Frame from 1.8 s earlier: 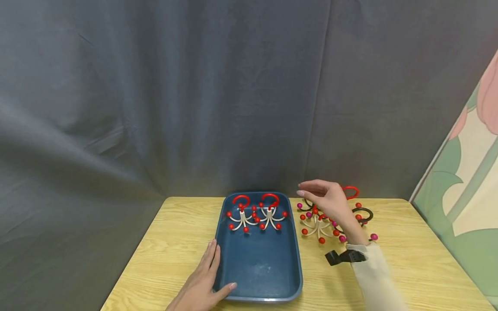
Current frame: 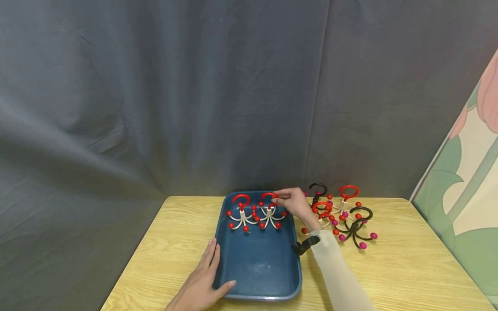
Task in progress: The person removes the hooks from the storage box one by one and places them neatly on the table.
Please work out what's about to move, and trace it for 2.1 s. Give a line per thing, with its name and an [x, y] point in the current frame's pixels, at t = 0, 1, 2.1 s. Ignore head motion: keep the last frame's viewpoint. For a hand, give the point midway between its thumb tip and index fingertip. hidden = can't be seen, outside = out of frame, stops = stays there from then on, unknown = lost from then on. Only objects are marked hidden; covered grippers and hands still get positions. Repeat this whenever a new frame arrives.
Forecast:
red and white claw hook: [269, 212] [270, 210] [281, 207]
right hand: [279, 198] [279, 198] [293, 193]

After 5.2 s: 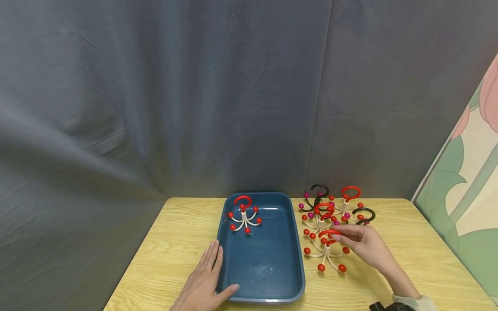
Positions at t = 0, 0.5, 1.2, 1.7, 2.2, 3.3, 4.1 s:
red and white claw hook: [244, 215] [244, 215] [244, 215] [244, 215] [244, 215] [244, 215] [255, 206]
right hand: [338, 233] [323, 210] [274, 189] [263, 189] [253, 199] [251, 201] [263, 192]

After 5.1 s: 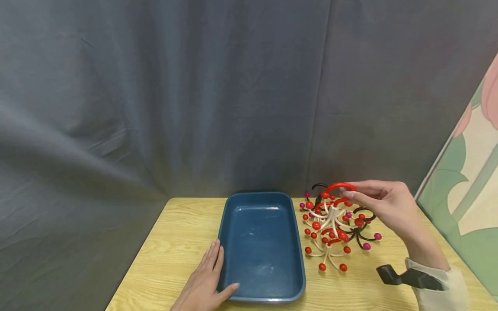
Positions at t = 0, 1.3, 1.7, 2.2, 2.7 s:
red and white claw hook: [333, 212] [375, 254] [370, 257] stops
right hand: [350, 194] [390, 239] [384, 243] stops

